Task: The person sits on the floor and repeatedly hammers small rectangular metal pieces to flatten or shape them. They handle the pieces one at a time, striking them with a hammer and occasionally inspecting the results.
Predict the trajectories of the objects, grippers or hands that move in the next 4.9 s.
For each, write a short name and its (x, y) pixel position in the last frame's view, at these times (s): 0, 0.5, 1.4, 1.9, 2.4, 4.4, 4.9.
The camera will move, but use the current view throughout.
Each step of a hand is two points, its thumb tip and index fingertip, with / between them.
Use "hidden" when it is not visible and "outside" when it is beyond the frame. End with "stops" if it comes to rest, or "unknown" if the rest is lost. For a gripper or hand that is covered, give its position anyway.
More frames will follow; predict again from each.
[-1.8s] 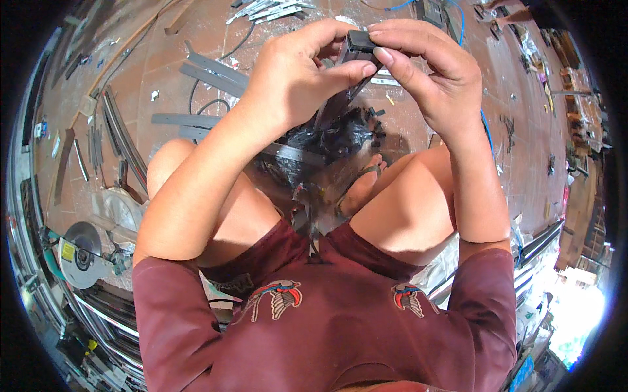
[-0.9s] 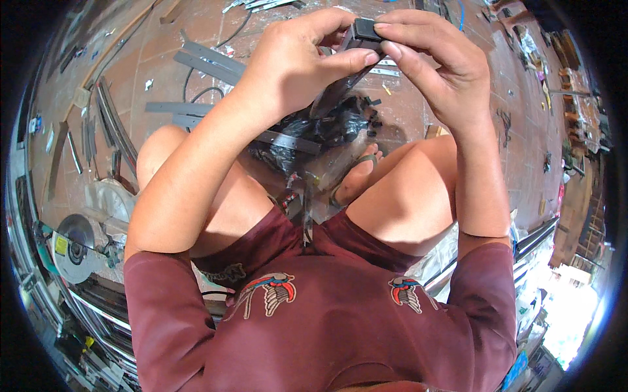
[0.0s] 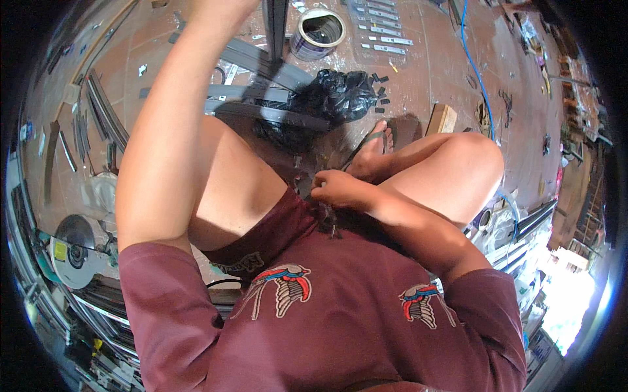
long dark grey metal profile: (277, 24) (276, 11) outside outside outside outside outside
metal-handled hammer: (319, 196) (338, 137) outside outside outside (319, 149) (325, 161)
right hand: (313, 193)/(314, 189) (377, 177)/(366, 159) (483, 112)/(492, 66) (473, 109)/(486, 62) (472, 106)/(476, 59) (343, 189)/(345, 174) (334, 185)/(334, 171)

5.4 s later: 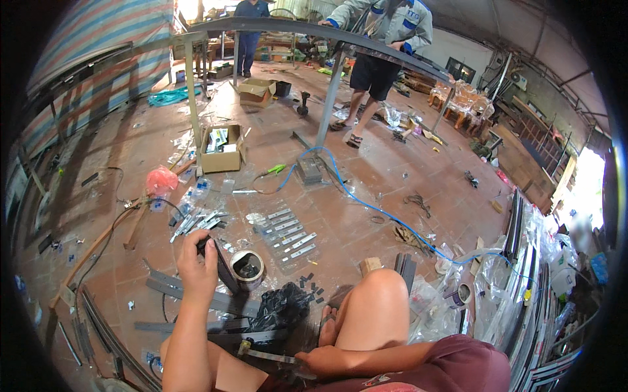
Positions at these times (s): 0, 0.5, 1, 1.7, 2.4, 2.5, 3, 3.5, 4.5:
long dark grey metal profile: (224, 269) (222, 267) (221, 267) (222, 274) (222, 265) (221, 265) (225, 263) (224, 259) (219, 257)
metal-handled hammer: (270, 357) (275, 360) (278, 360) (282, 361) (280, 362) (279, 363) (281, 361) (281, 362) (311, 281)
black plastic end cap: (203, 243) (206, 236) (211, 242) (206, 241) (208, 231) (207, 233) (212, 235) (209, 227) (205, 214)
left hand: (207, 242)/(203, 231) (215, 238)/(202, 220) (223, 241)/(214, 225) (219, 240)/(207, 228) (216, 236)/(210, 226) (215, 236)/(209, 225) (219, 236)/(215, 225) (209, 238)/(211, 228) (217, 237)/(203, 222)
right hand: (308, 371)/(297, 356) (308, 370)/(297, 354) (307, 369)/(299, 355) (315, 370)/(308, 358) (314, 368)/(309, 362) (313, 369)/(309, 363) (309, 373)/(309, 363) (307, 377)/(308, 365) (356, 323)/(351, 302)

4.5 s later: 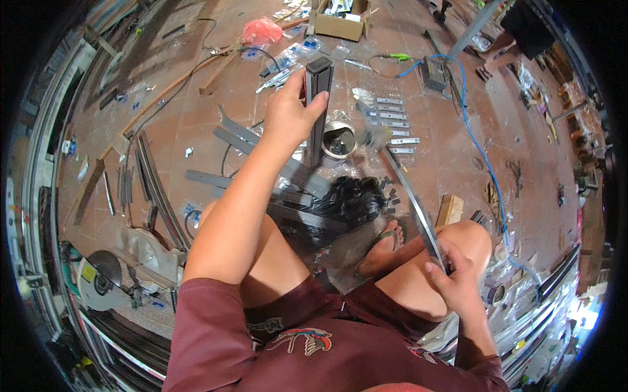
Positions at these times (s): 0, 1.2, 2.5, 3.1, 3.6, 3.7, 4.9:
long dark grey metal profile: (317, 120) (313, 119) (323, 117) (264, 128) (265, 129) (273, 132) (353, 121)
metal-handled hammer: (410, 194) (457, 81) (409, 136) (333, 279) (328, 279) (326, 280) (332, 279)
black plastic end cap: (318, 65) (326, 63) (321, 65) (197, 39) (206, 39) (219, 42) hidden
left hand: (325, 95)/(311, 73) (328, 98)/(316, 90) (320, 100)/(314, 88) (209, 69)/(225, 51) (220, 66)/(247, 50) (232, 67)/(257, 50) (172, 96)/(194, 89)
right hand: (428, 267)/(437, 240) (482, 201)/(488, 157) (449, 225)/(449, 186) (351, 293)/(349, 275) (328, 309)/(335, 294) (322, 312)/(333, 302) (442, 163)/(450, 135)

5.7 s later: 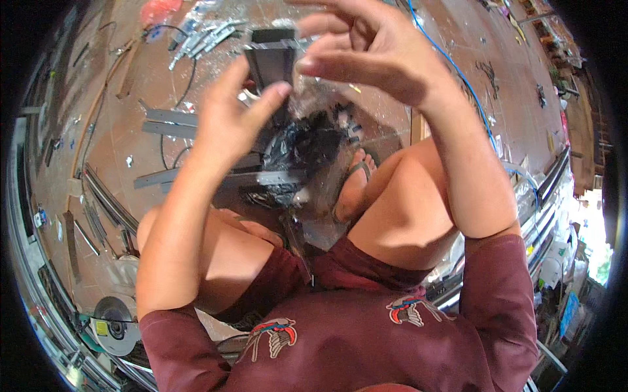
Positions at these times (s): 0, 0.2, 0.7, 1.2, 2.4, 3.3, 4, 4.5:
long dark grey metal profile: (274, 76) (255, 71) (271, 73) (262, 90) (267, 71) (271, 94) (262, 112) (218, 79)
black plastic end cap: hidden hidden hidden hidden (270, 33) (277, 32) (273, 40) outside
left hand: (283, 92)/(270, 61) (267, 83)/(258, 69) (281, 89)/(275, 70) (276, 105)/(269, 88) (280, 74)/(273, 49) (282, 77)/(280, 46) (284, 77)/(275, 54) (217, 45)/(201, 30)
right hand: (309, 66)/(293, 18) (365, 48)/(356, 26) (354, 138)/(349, 126) (345, 129)/(346, 126) (290, 45)/(282, 29) (300, 47)/(289, 32) (288, 55)/(264, 26) (301, 193)/(299, 169)

